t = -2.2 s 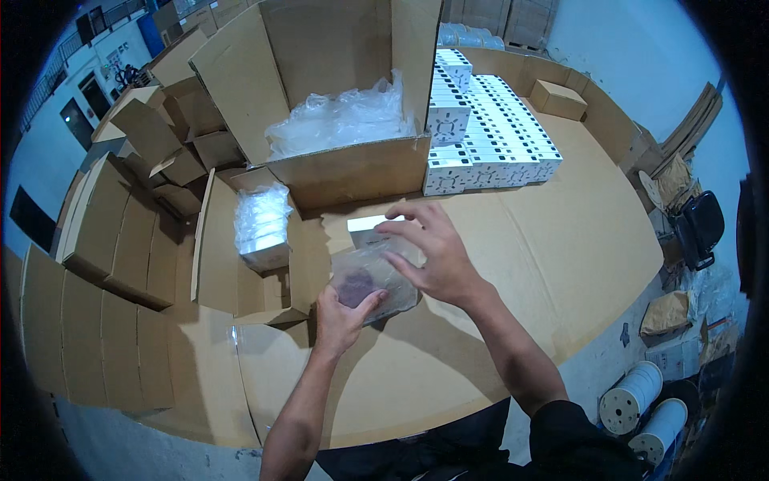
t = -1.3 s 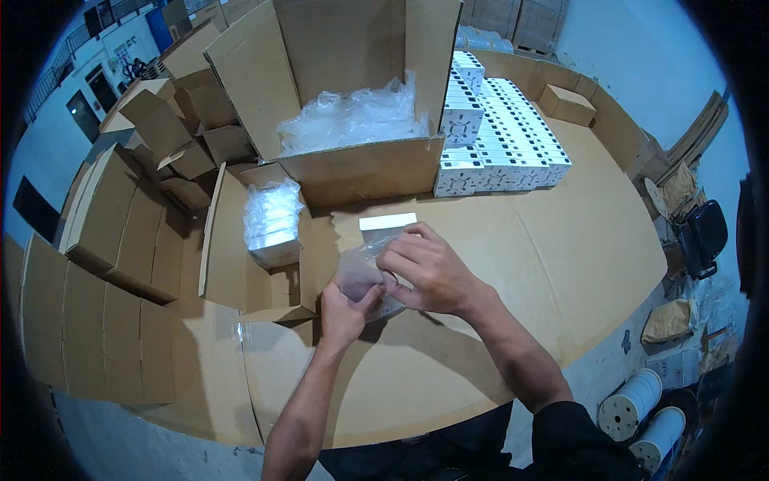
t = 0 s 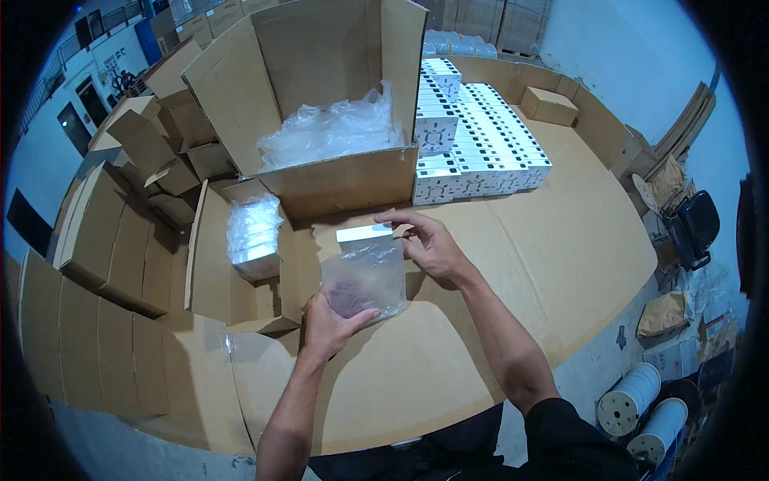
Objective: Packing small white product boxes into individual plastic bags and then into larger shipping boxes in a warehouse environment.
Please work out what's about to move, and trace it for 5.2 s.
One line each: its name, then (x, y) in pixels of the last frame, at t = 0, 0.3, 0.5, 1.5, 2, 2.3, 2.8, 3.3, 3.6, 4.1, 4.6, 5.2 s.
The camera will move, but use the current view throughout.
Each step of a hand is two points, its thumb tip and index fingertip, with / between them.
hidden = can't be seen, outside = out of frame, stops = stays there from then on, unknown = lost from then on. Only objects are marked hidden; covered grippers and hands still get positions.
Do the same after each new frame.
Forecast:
small white product box: (364, 238) (364, 236) (373, 221) (363, 233) (363, 261) (365, 266) (364, 256) (360, 256) (357, 253) (366, 257) (365, 263) (364, 263)
clear plastic bag: (365, 283) (366, 282) (364, 280) (363, 283) (365, 287) (369, 290) (361, 252) (358, 251) (354, 247) (363, 255) (364, 260) (362, 261)
left hand: (376, 311)/(357, 283) (379, 312)/(359, 283) (378, 311)/(359, 284) (375, 309)/(354, 280) (375, 309)/(352, 276) (351, 279)/(352, 274) (342, 246)/(347, 243) (320, 243)/(335, 237) (340, 245)/(336, 230) (341, 251)/(340, 247) (338, 247)/(331, 255) (335, 247)/(325, 248)
right hand: (405, 247)/(383, 224) (387, 246)/(379, 225) (393, 229)/(392, 213) (398, 227)/(409, 218) (386, 242)/(395, 230) (384, 244)/(389, 234) (382, 233)/(373, 232) (391, 228)/(376, 224) (380, 234)/(372, 223) (380, 241)/(377, 244) (385, 238)/(391, 235) (379, 261)/(373, 246)

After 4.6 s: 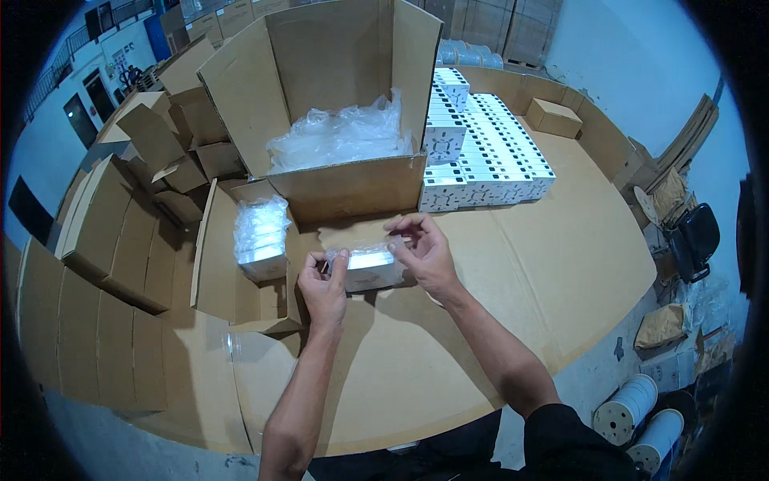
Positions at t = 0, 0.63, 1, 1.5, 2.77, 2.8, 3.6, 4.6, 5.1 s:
small white product box: (370, 268) (369, 268) (375, 267) (370, 269) (262, 255) (261, 256) (261, 269) stops
clear plastic bag: (369, 265) (367, 266) (375, 267) (370, 269) (259, 256) (259, 256) (261, 267) stops
left hand: (344, 251)/(337, 259) (342, 250)/(331, 252) (359, 265)/(360, 254) (365, 269)/(356, 249) (357, 401)/(345, 374) (356, 401)/(345, 374) (358, 393)/(347, 364) (375, 281)/(378, 259) (375, 280)/(377, 260)
right hand: (391, 243)/(397, 241) (385, 267)/(378, 252) (385, 265)/(380, 252) (392, 264)/(386, 250) (292, 247)/(287, 229) (288, 247)/(283, 229) (278, 267)/(279, 253) (464, 113)/(464, 92) (455, 110)/(456, 89)

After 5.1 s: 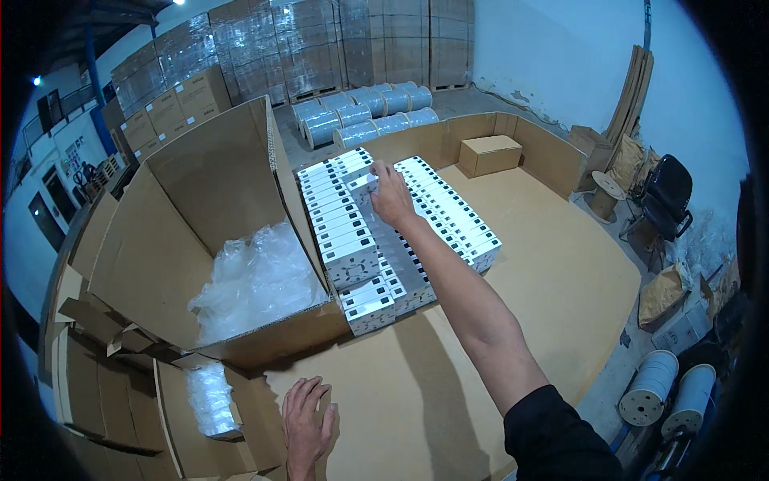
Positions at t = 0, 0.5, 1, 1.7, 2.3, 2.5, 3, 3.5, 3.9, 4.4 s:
small white product box: (363, 183) (399, 206) (383, 343) (307, 403) (314, 390) stops
left hand: (332, 409)/(327, 391) (331, 407)/(327, 390) (322, 408)/(311, 390) (290, 395)/(295, 384) (305, 394)/(293, 376) (307, 396)/(292, 378) (316, 402)/(296, 382) (272, 394)/(247, 363) (229, 287)/(227, 273) (240, 288)/(226, 280)
right hand: (375, 195)/(371, 171) (413, 210)/(407, 190) (409, 328)/(401, 309) (345, 399)/(329, 389) (346, 379)/(344, 355) (348, 380)/(345, 356) (348, 386)/(341, 356) (361, 384)/(345, 354) (366, 385)/(348, 357) (369, 383)/(351, 358)

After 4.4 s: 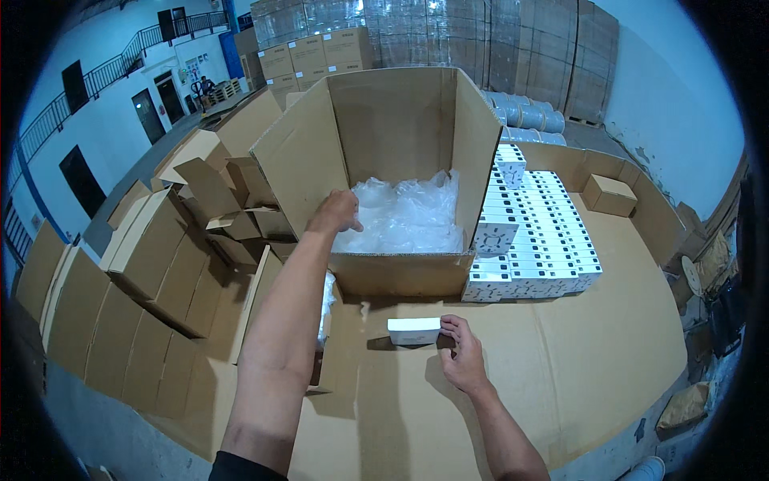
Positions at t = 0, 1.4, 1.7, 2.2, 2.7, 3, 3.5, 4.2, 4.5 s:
clear plastic bag: (359, 216) (401, 367) (396, 368) (395, 361) (418, 373) (435, 366) (408, 387) (398, 381) (403, 380)
left hand: (361, 223)/(350, 211) (384, 363)/(384, 360) (364, 352)/(366, 352) (389, 379)/(384, 359) (392, 384)/(391, 361) (397, 393)/(400, 368) (390, 364)/(398, 372) (364, 356)/(370, 362) (364, 353)/(371, 360)
right hand: (448, 349)/(445, 319) (402, 382)/(409, 372) (421, 380)/(432, 381) (422, 377)/(437, 380) (435, 362)/(432, 362) (470, 341)/(456, 346) (424, 362)/(426, 364) (424, 362)/(424, 372) (436, 357)/(436, 370)

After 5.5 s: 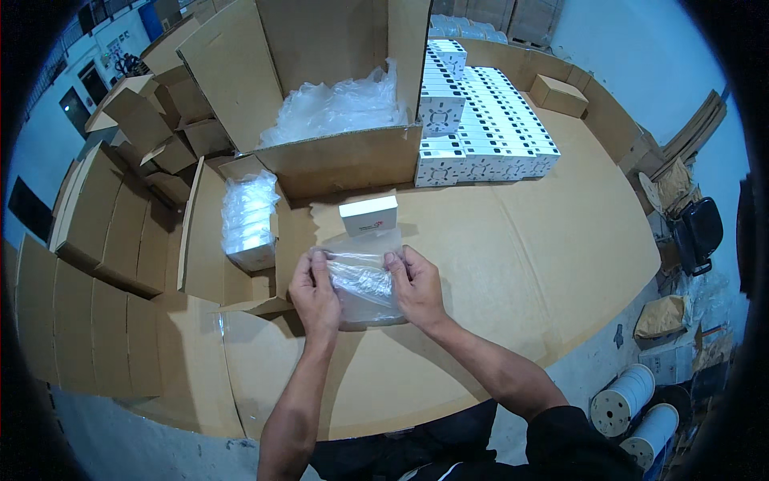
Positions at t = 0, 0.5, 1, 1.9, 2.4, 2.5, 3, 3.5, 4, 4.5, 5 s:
small white product box: (369, 215) (369, 215) (369, 215) (369, 215) (369, 215) (369, 215) (369, 215) (371, 214) (380, 177) (371, 195) (370, 230)
clear plastic bag: (362, 278) (380, 277) (379, 278) (366, 267) (364, 280) (365, 276) (374, 266) (366, 264) (364, 264) (362, 266) (368, 272)
left hand: (318, 252)/(331, 261) (384, 290)/(367, 266) (382, 290)/(366, 267) (366, 275)/(352, 260) (388, 299)/(363, 257) (387, 300)/(364, 259) (384, 294)/(357, 259) (376, 290)/(353, 259) stops
right hand: (389, 254)/(388, 270) (404, 243)/(395, 249) (397, 247)/(397, 228) (382, 270)/(382, 257) (370, 277)/(353, 265) (374, 279)/(359, 271) (429, 193)/(414, 194) (397, 221)/(389, 197) (404, 196)/(419, 185) (405, 200)/(415, 192) (398, 212)/(407, 202)

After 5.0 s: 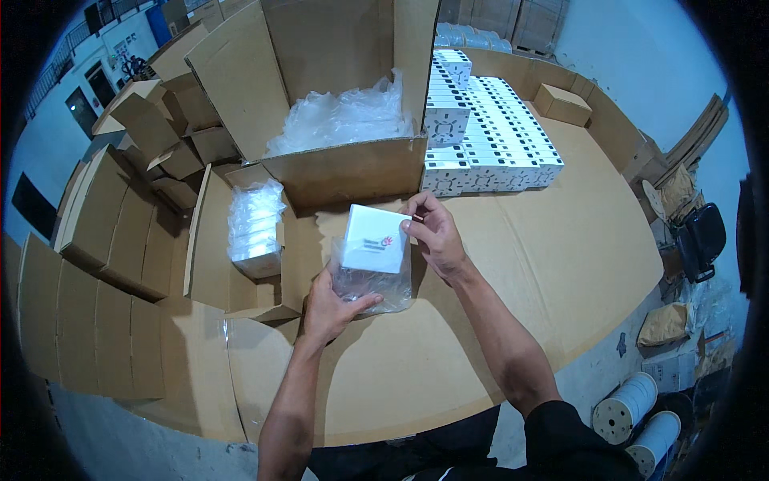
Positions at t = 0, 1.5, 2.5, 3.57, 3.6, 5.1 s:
small white product box: (375, 239) (361, 247) (369, 255) (376, 250) (374, 250) (251, 243)
clear plastic bag: (373, 280) (361, 243) (367, 251) (376, 248) (375, 248) (261, 236)
left hand: (379, 297)/(356, 262) (317, 231)/(338, 224) (345, 243)/(338, 247) (351, 249)/(356, 241) (352, 249)/(356, 240) (361, 368)/(345, 338)
right hand: (403, 222)/(412, 212) (402, 221)/(404, 216) (388, 241)/(397, 248) (386, 247)/(380, 234) (386, 247)/(380, 234) (303, 242)/(298, 223)

